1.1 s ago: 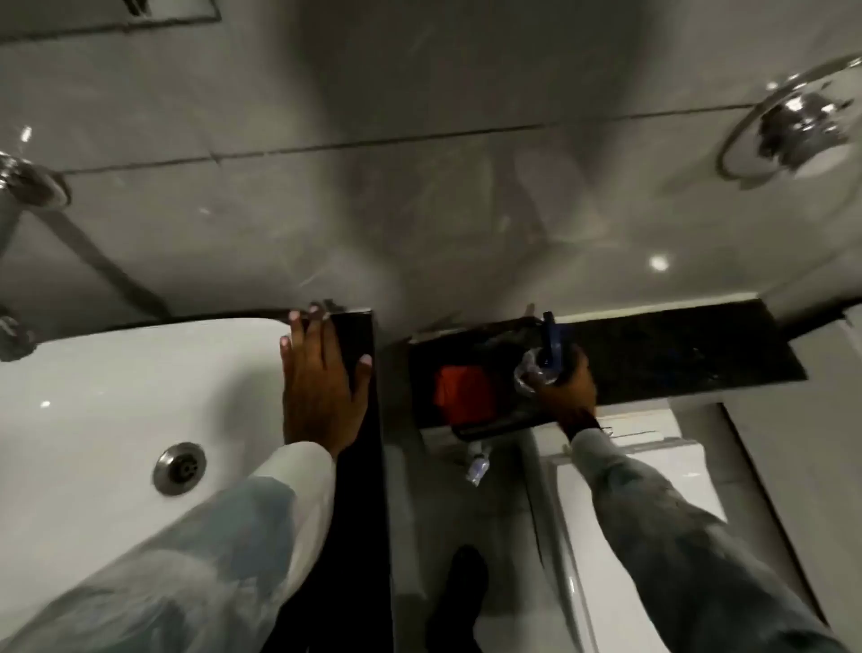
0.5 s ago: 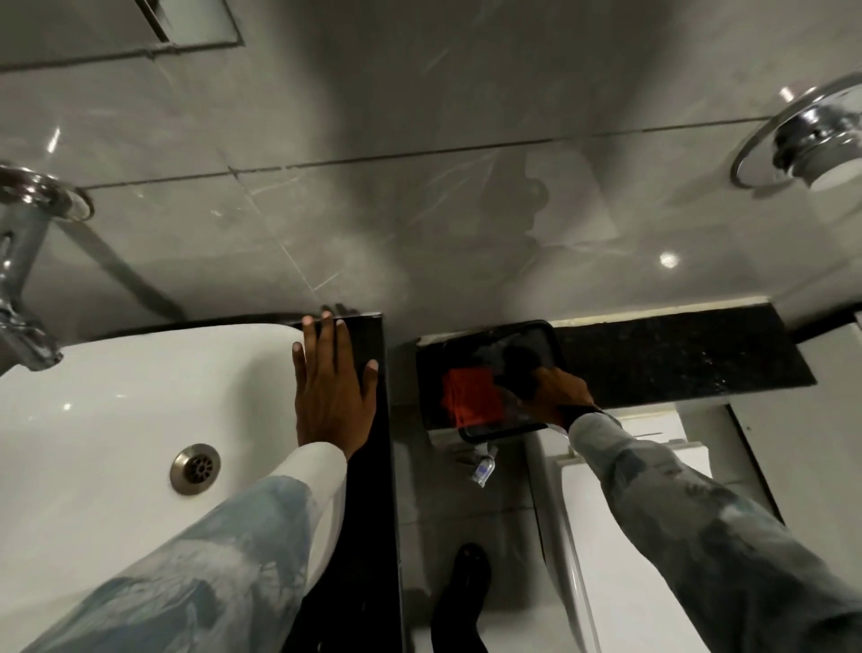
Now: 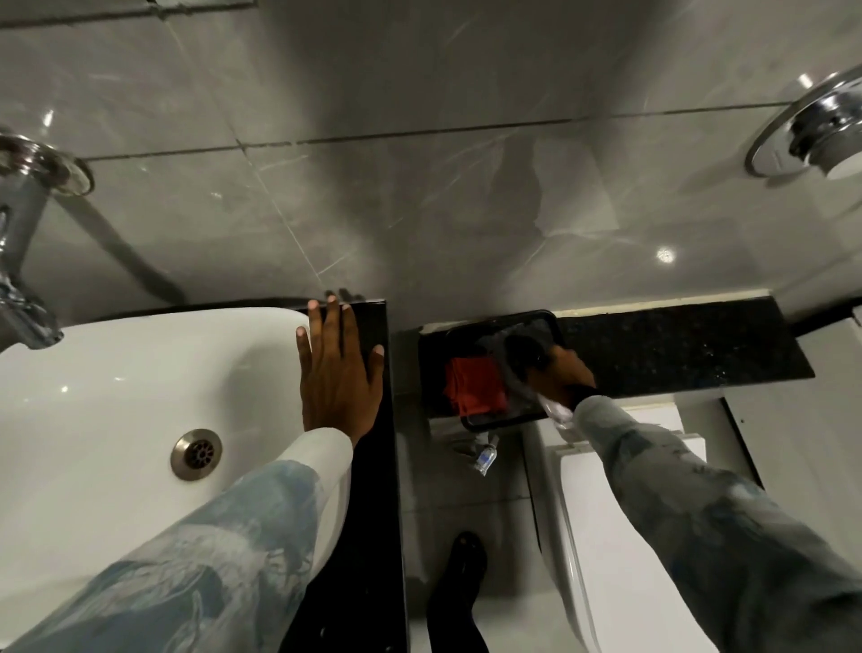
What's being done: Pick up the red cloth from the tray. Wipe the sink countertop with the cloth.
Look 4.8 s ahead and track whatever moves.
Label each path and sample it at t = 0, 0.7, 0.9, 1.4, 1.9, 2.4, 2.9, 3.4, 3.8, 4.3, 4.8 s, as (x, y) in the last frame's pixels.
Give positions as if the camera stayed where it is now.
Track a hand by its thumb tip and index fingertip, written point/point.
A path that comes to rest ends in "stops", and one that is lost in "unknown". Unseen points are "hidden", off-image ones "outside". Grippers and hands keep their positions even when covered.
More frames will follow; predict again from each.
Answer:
red cloth: (475, 385) (475, 385) (478, 386) (472, 385) (447, 556) (377, 635) (397, 638) (398, 641) (333, 603) outside outside
clear spray bottle with blue trigger: (541, 381) (538, 359) stops
left hand: (374, 345)/(342, 307) (403, 392)/(389, 350) (467, 377)/(460, 355) (468, 373)/(457, 362) (421, 591)/(417, 575) outside/(326, 632) outside/(387, 641) outside/(392, 647) outside/(310, 596) outside/(199, 646) outside/(69, 650)
right hand: (524, 364)/(536, 365) (524, 391)/(554, 398) (501, 402)/(512, 410) (488, 379)/(493, 402) (446, 561)/(467, 562) (427, 574)/(432, 579) (235, 531)/(256, 468) (245, 526)/(257, 461) (251, 520)/(256, 455) (162, 579)/(187, 491) (145, 574)/(196, 480)

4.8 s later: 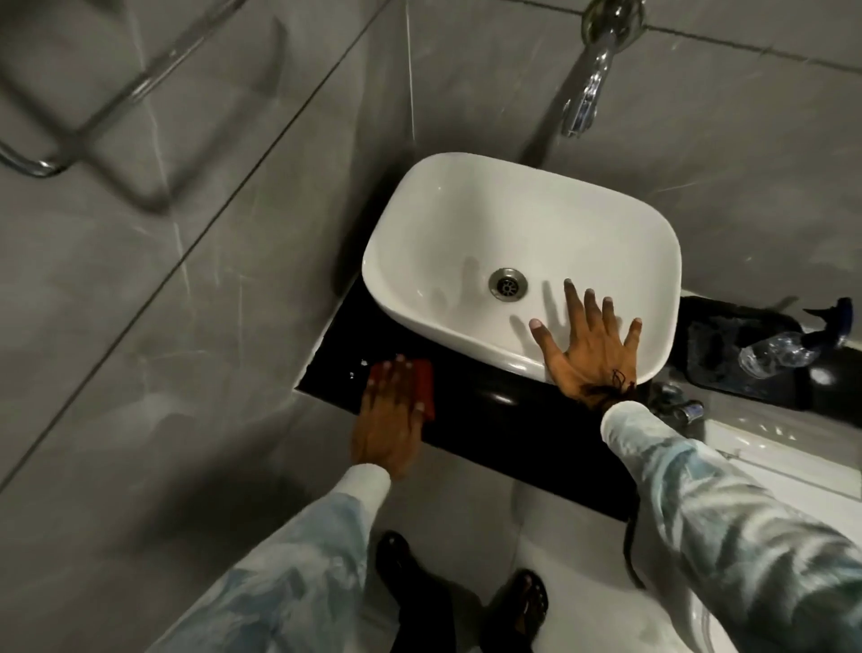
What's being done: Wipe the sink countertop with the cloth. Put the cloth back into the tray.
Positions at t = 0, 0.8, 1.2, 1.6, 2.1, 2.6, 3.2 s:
red cloth: (405, 390) (338, 383) (453, 433) (467, 451) (545, 483) (746, 416) (717, 344)
left hand: (415, 404)/(403, 366) (356, 402)/(328, 372) (472, 457)/(457, 412) (446, 460)/(428, 455) (535, 489)/(521, 482) (740, 421)/(742, 407) (700, 344)/(688, 331)
right hand: (538, 320)/(574, 281) (538, 320)/(578, 283) (539, 321)/(573, 288) (490, 421)/(496, 397) (563, 482)/(575, 471) (745, 425)/(774, 438) (746, 365)/(737, 359)

